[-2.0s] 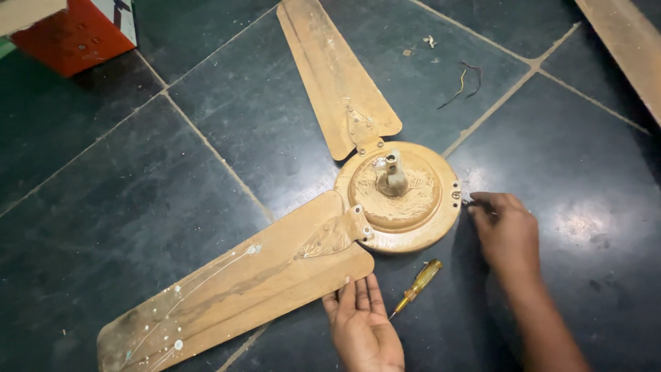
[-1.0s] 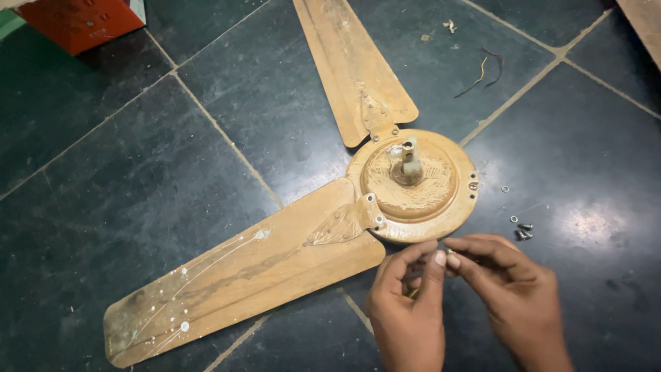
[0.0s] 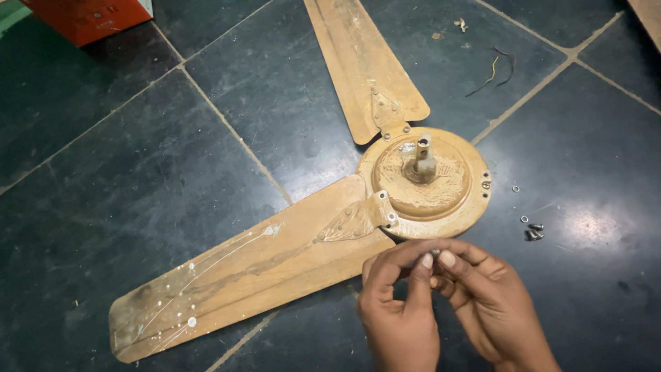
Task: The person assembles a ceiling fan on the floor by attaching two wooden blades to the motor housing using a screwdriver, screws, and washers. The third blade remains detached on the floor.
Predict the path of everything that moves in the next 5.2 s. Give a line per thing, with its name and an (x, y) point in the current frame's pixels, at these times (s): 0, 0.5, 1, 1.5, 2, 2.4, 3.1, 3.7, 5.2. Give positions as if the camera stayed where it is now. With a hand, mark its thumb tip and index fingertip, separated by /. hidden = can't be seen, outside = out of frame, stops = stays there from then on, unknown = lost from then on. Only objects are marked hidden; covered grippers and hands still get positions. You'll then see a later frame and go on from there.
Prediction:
tan fan blade with white floral pattern: (252, 268) (252, 268) (252, 268) (252, 268) (252, 268) (244, 275) (224, 291) (234, 304) (237, 316)
small metal screw with washer: (435, 253) (433, 252) (430, 254) (439, 252) (466, 257) (460, 259) (461, 253) (460, 247) (414, 201)
left hand: (428, 262)/(428, 247) (423, 253)/(417, 241) (418, 254)/(410, 237) (354, 260)/(342, 247) (354, 271)/(358, 271) (323, 271)/(309, 273) (328, 276)/(286, 275) (342, 276)/(302, 282) (336, 261)/(320, 257)
right hand: (451, 256)/(433, 247) (446, 260)/(435, 245) (445, 258)/(437, 246) (454, 257)/(447, 243) (484, 262)/(477, 250) (475, 262)/(469, 252) (475, 257)/(469, 249) (476, 250)/(468, 241) (421, 205)/(422, 193)

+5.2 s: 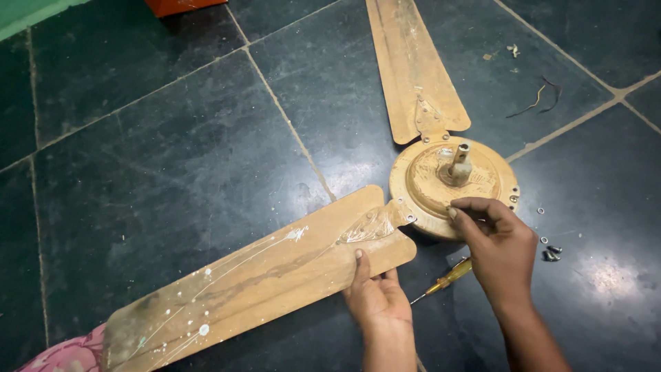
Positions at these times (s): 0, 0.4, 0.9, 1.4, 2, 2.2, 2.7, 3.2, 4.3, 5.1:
tan fan blade with white floral pattern: (263, 281) (262, 282) (262, 282) (262, 274) (273, 279) (278, 282) (294, 284) (303, 284) (296, 290) (297, 292)
small metal screw with washer: (449, 208) (450, 204) (447, 213) (431, 217) (441, 217) (442, 218) (443, 215) (444, 213) (420, 201) (393, 201)
left hand: (359, 252)/(343, 247) (410, 257)/(413, 270) (393, 268)/(332, 204) (363, 293)/(327, 211) (370, 300)/(347, 221) (376, 301)/(348, 224) (379, 301)/(346, 228) (387, 304)/(348, 231) stops
right hand: (456, 213)/(458, 202) (459, 210)/(460, 199) (458, 218)/(457, 207) (440, 222)/(440, 212) (452, 223)/(453, 210) (451, 223)/(452, 210) (452, 221)/(454, 208) (452, 219)/(455, 205) (427, 206)/(428, 194) (398, 200)/(397, 192)

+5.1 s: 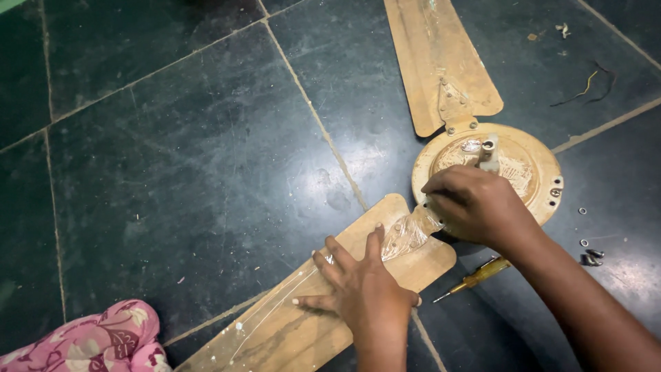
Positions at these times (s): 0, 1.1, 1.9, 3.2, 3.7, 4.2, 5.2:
tan fan blade with white floral pattern: (320, 296) (332, 289) (332, 288) (330, 288) (332, 289) (337, 285) (348, 279)
small metal screw with washer: (426, 198) (511, 200) (490, 194) hidden hidden hidden (431, 205)
left hand: (418, 309)/(375, 231) (418, 305)/(375, 224) (417, 306)/(376, 224) (417, 307)/(380, 222) (421, 306)/(377, 223) (430, 251)/(401, 199) (430, 234)/(419, 211)
right hand: (432, 198)/(431, 189) (520, 206)/(523, 192) (499, 202)/(499, 187) (441, 210)/(427, 198) (439, 206)/(433, 199) (433, 210)/(420, 185) (482, 261)/(501, 249)

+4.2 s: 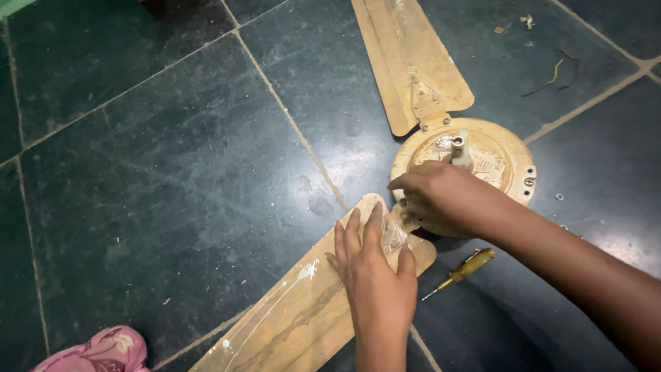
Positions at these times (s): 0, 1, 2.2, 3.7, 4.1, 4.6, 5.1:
tan fan blade with white floral pattern: (318, 296) (330, 290) (338, 304) stops
small metal screw with washer: hidden (403, 208) (390, 206) stops
left hand: (407, 253)/(374, 204) (405, 236)/(392, 214) (400, 204)/(389, 208) (395, 210)/(387, 208) (395, 209)/(380, 205) (395, 210)/(383, 203) (380, 216)/(381, 200)
right hand: (407, 212)/(393, 188) (461, 257)/(479, 243) (452, 258)/(468, 242) stops

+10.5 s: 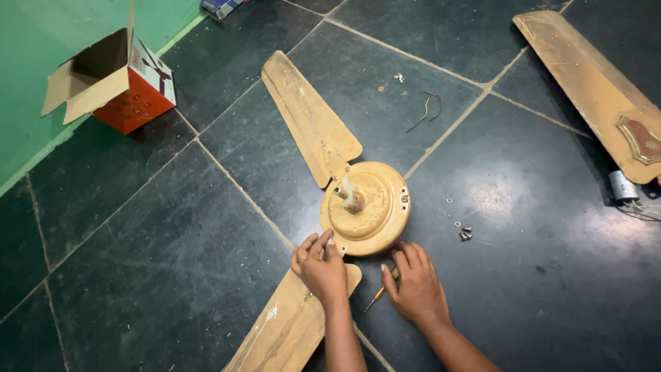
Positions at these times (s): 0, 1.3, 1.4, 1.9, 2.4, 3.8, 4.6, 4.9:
small metal washer: (449, 199) (449, 199) (449, 199) (449, 199) (449, 199) (453, 267) stops
left hand: (330, 243)/(327, 233) (327, 241)/(315, 231) (323, 243)/(303, 232) (356, 267)/(342, 251) (423, 258)/(419, 237) (448, 273)/(447, 251) (453, 271)/(449, 266) (450, 269)/(446, 263)
right hand: (384, 267)/(395, 252) (384, 266)/(396, 250) (383, 265)/(395, 250) (398, 265)/(403, 249) (519, 227)/(522, 221) (464, 269)/(460, 266) (507, 242)/(506, 237) (486, 233)/(487, 221)

